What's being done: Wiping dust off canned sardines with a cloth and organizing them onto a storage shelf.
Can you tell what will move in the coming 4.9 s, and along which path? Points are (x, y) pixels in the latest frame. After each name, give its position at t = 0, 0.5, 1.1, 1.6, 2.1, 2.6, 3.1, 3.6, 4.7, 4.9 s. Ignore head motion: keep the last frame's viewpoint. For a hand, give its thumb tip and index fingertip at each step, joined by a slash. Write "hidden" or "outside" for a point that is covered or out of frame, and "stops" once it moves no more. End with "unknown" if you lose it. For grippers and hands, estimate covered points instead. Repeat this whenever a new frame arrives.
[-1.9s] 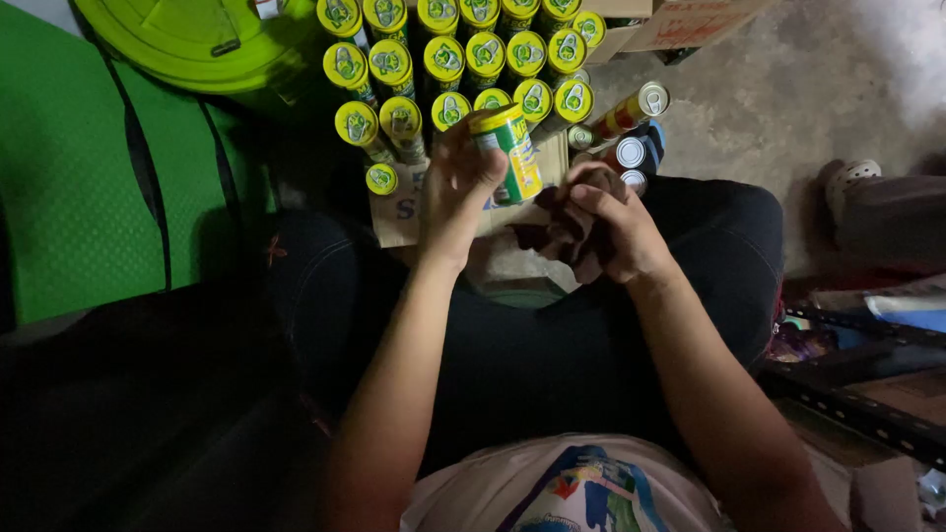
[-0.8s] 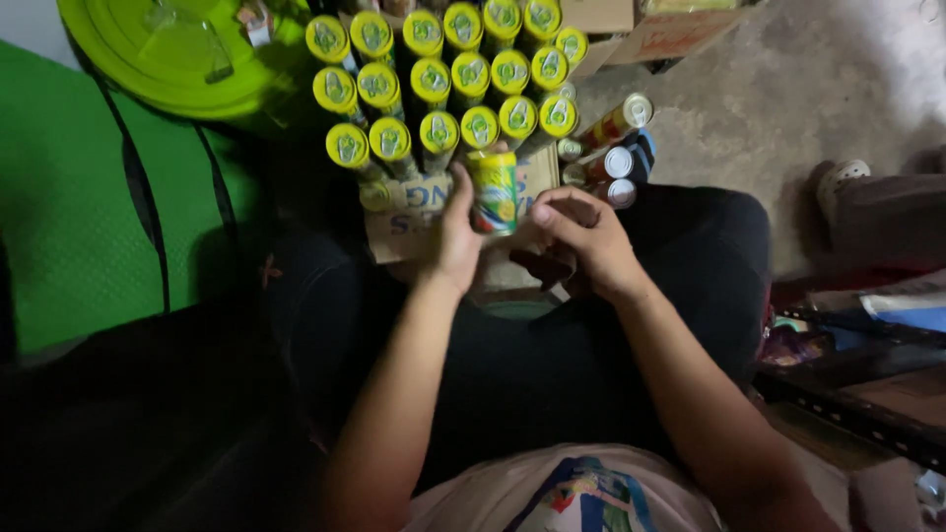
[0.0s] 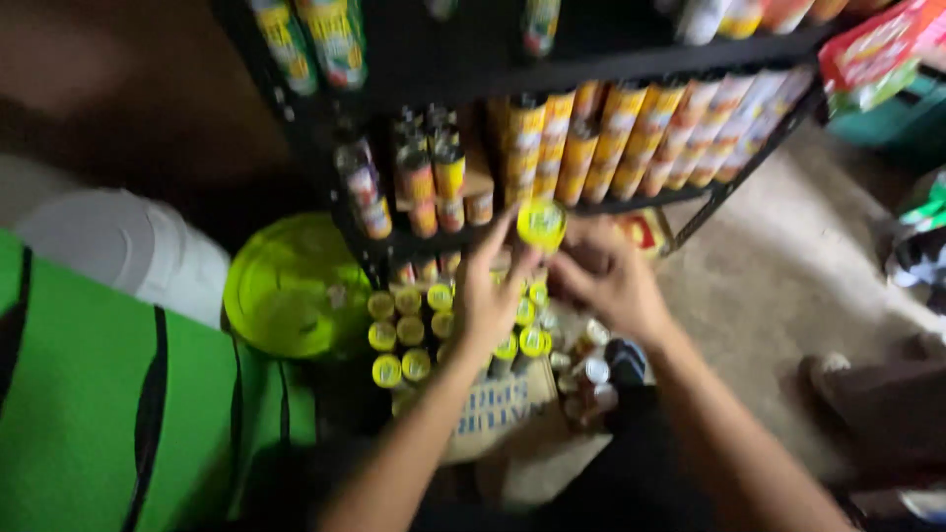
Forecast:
green sardine can with yellow lid: (538, 236) outside outside outside outside hidden hidden hidden hidden hidden
green sardine can with yellow lid: hidden hidden hidden hidden hidden hidden (395, 408) (402, 417) (463, 393) (479, 387)
dark brown cloth: (582, 263) (604, 9) (603, 33) (592, 62) (593, 109) (525, 394) (495, 415) (496, 409) (474, 382) (498, 360)
left hand: (540, 247)/(521, 205) outside outside (555, 23)/outside (535, 25)/outside (370, 298)/(373, 277) (416, 414)/(371, 404) (413, 424)/(391, 416) (464, 370)/(493, 360) (459, 373)/(488, 361)
right hand: (553, 263)/(552, 232) outside outside outside (611, 26)/(616, 3) (529, 361)/(511, 360) (504, 388)/(491, 383) (505, 387)/(493, 380) (489, 419)/(470, 376) (500, 398)/(478, 351)

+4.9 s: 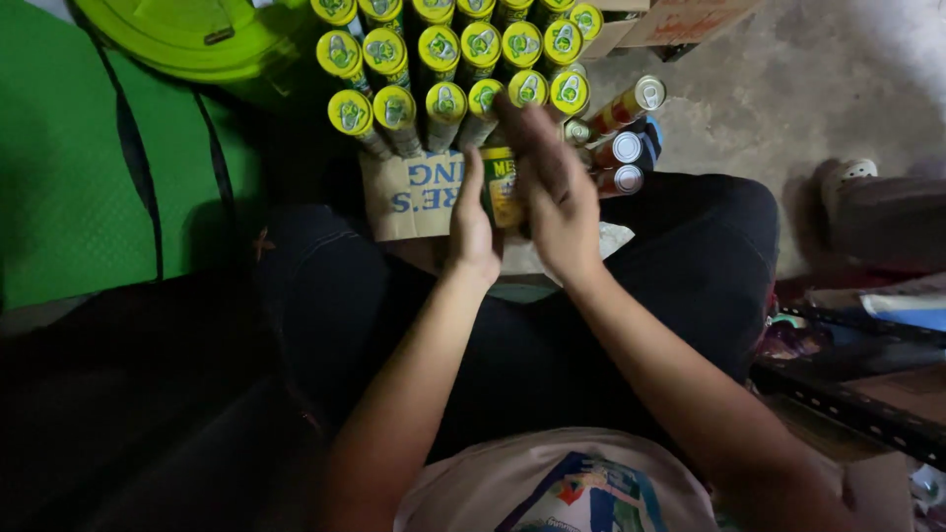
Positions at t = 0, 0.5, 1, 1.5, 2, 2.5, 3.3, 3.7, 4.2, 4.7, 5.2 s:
green sardine can with yellow lid: (503, 186) (499, 187) (499, 188) (496, 189) (502, 168) (507, 173) (501, 162) (506, 180) (477, 180) (468, 188) (506, 169)
dark brown cloth: (535, 148) (537, 143) (523, 158) (518, 194) (480, 218) (497, 207) (589, 151) (527, 146) (507, 132) (494, 162) (592, 159)
left hand: (466, 159)/(505, 145) (455, 157)/(507, 144) (476, 160)/(511, 146) (465, 155)/(512, 144) (481, 171)/(514, 159) (481, 171)/(513, 156) (451, 151)/(495, 140) (482, 162)/(517, 151) (450, 152)/(484, 139) (441, 162)/(479, 151) (525, 189)/(501, 130)
right hand: (527, 203)/(508, 131) (525, 169)/(532, 110) (525, 191)/(532, 123) (520, 226)/(539, 141) (522, 260)/(498, 190) (517, 251)/(508, 182) (577, 175)/(594, 102) (518, 180)/(512, 117) (504, 174)/(514, 103) (498, 199)/(509, 136) (591, 158)/(606, 123)

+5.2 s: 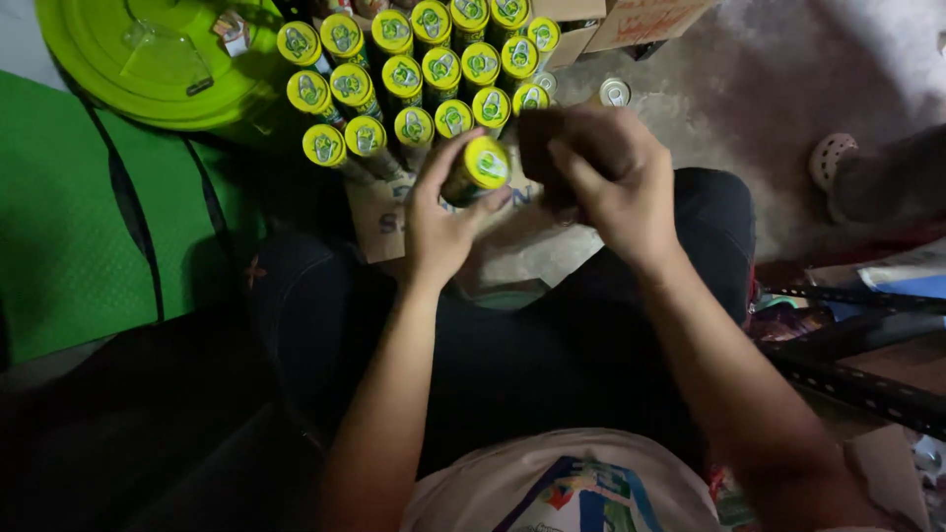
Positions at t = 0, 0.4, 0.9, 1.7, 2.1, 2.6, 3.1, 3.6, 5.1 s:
green sardine can with yellow lid: (476, 170) (477, 175) (482, 184) (479, 184) (453, 172) (467, 177) (469, 181) (380, 157) (491, 174)
dark brown cloth: (562, 152) (507, 199) (506, 183) (489, 190) (501, 209) (480, 229) (490, 232) (423, 211) (535, 20)
left hand: (498, 188)/(466, 130) (486, 202)/(477, 140) (497, 210)/(486, 147) (493, 204)/(488, 152) (434, 170)/(441, 144) (444, 176)/(480, 166) (445, 180)/(467, 160) (332, 166)/(373, 138) (457, 196)/(452, 157)
right hand: (560, 151)/(572, 113) (514, 220)/(496, 191) (525, 195)/(517, 159) (507, 206)/(501, 182) (536, 197)/(531, 167) (489, 239)/(492, 209) (509, 214)/(516, 202) (489, 135)/(489, 116) (504, 223)/(504, 165)

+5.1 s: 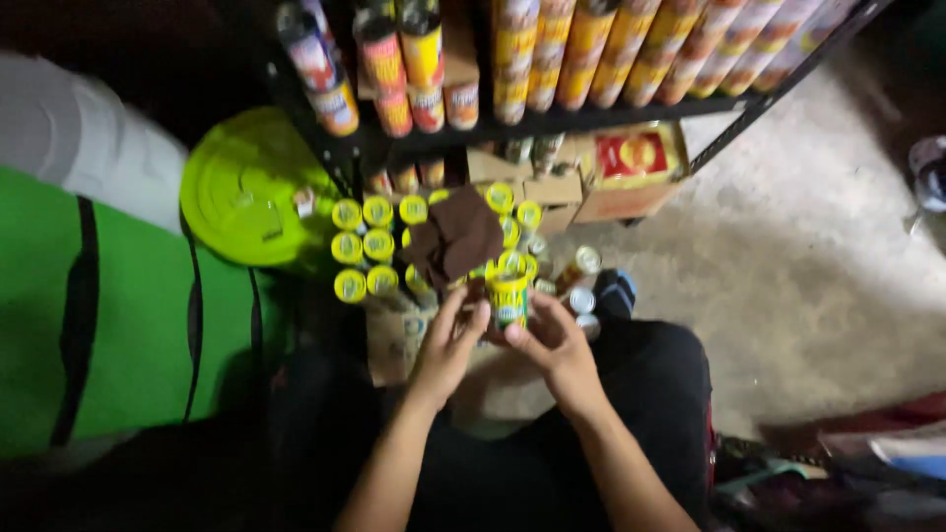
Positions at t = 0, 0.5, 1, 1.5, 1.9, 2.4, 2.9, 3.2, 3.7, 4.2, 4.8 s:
green sardine can with yellow lid: (508, 300) outside outside outside outside outside hidden hidden hidden hidden hidden
green sardine can with yellow lid: (352, 288) (352, 288) (352, 288) (352, 288) (352, 288) (352, 288) (352, 288) (352, 288) (334, 285) (290, 259) hidden
dark brown cloth: (454, 236) (454, 236) (454, 236) (454, 236) (454, 236) (454, 236) (454, 236) (454, 236) (365, 229) (326, 237) (391, 261)
left hand: (481, 309)/(480, 284) (586, 29)/outside outside outside outside outside (492, 32)/(456, 0) (343, 308)/(287, 268) (365, 294)/(334, 268) (330, 272)/(291, 260) (442, 316)/(465, 295)
right hand: (514, 329)/(516, 291) (610, 38)/outside outside outside outside (553, 293)/(547, 274) (517, 304)/(518, 301) (510, 258)/(517, 246) (465, 223)/(498, 200) (508, 239)/(496, 213) (448, 349)/(419, 291)

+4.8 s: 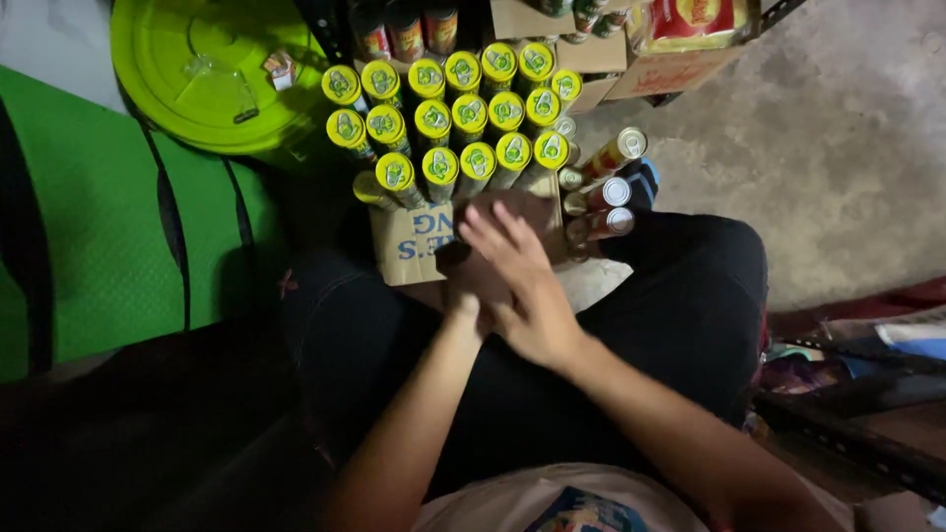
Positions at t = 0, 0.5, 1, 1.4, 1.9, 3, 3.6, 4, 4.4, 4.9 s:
green sardine can with yellow lid: hidden hidden hidden (504, 226) (507, 233) hidden hidden (463, 203) (483, 199) (488, 202)
dark brown cloth: (500, 241) (446, 243) (443, 227) (494, 223) (515, 203) (484, 259) (475, 222) (522, 277) (535, 221) (544, 245)
left hand: (478, 238)/(503, 212) (471, 219)/(499, 204) (471, 213)/(500, 194) (479, 210)/(487, 184) (484, 213)/(504, 200) (477, 220)/(494, 204) (475, 224)/(498, 211) (433, 192)/(475, 186) (468, 199)/(487, 190) (505, 211)/(487, 182)
right hand: (498, 291)/(468, 223) (510, 262)/(486, 202) (502, 241)/(495, 166) (526, 235)/(515, 176) (536, 236)/(522, 180) (519, 292)/(508, 226) (529, 258)/(505, 181) (547, 275)/(541, 240) (530, 238)/(534, 230) (539, 256)/(538, 239)

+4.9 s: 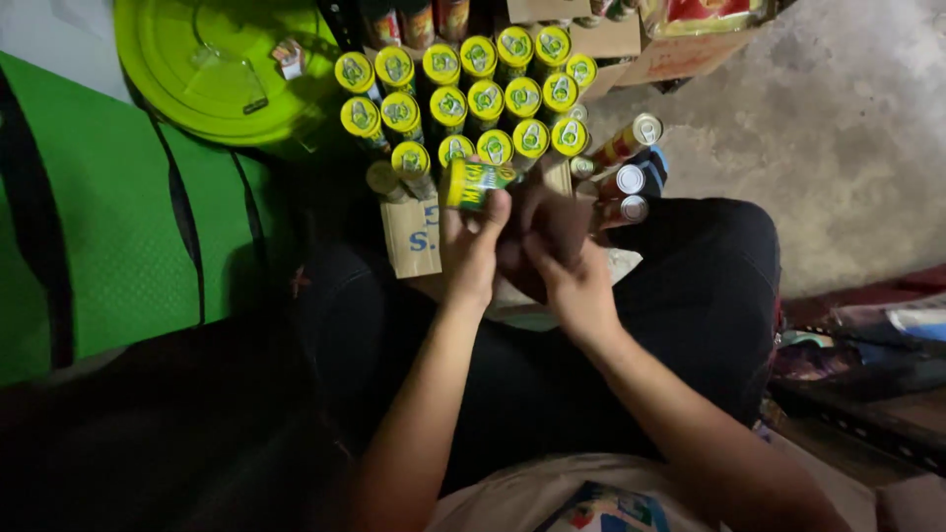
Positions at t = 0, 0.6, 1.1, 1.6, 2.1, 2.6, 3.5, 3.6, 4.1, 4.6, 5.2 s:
green sardine can with yellow lid: (480, 185) (460, 189) (465, 191) (463, 181) (468, 176) (452, 166) (493, 187) (489, 188) (480, 190) (489, 191) (492, 196)
dark brown cloth: (542, 233) (499, 225) (498, 230) (495, 219) (497, 244) (499, 229) (584, 176) (541, 198) (507, 221) (520, 234) (511, 257)
left hand: (499, 194)/(479, 163) (451, 193)/(491, 181) (443, 191)/(498, 181) (443, 186)/(492, 174) (442, 183)/(502, 179) (429, 170)/(480, 159) (515, 208)/(493, 156) (515, 216)/(493, 162) (510, 212)/(491, 163) (505, 209)/(492, 157) (506, 205)/(490, 165)
right hand: (535, 239)/(534, 222) (543, 278)/(512, 212) (536, 278)/(501, 230) (530, 276)/(496, 224) (535, 283)/(501, 226) (533, 255)/(494, 200) (573, 181)/(572, 151) (548, 208)/(537, 190) (528, 246)/(490, 194) (537, 253)/(508, 191) (521, 269)/(500, 205)

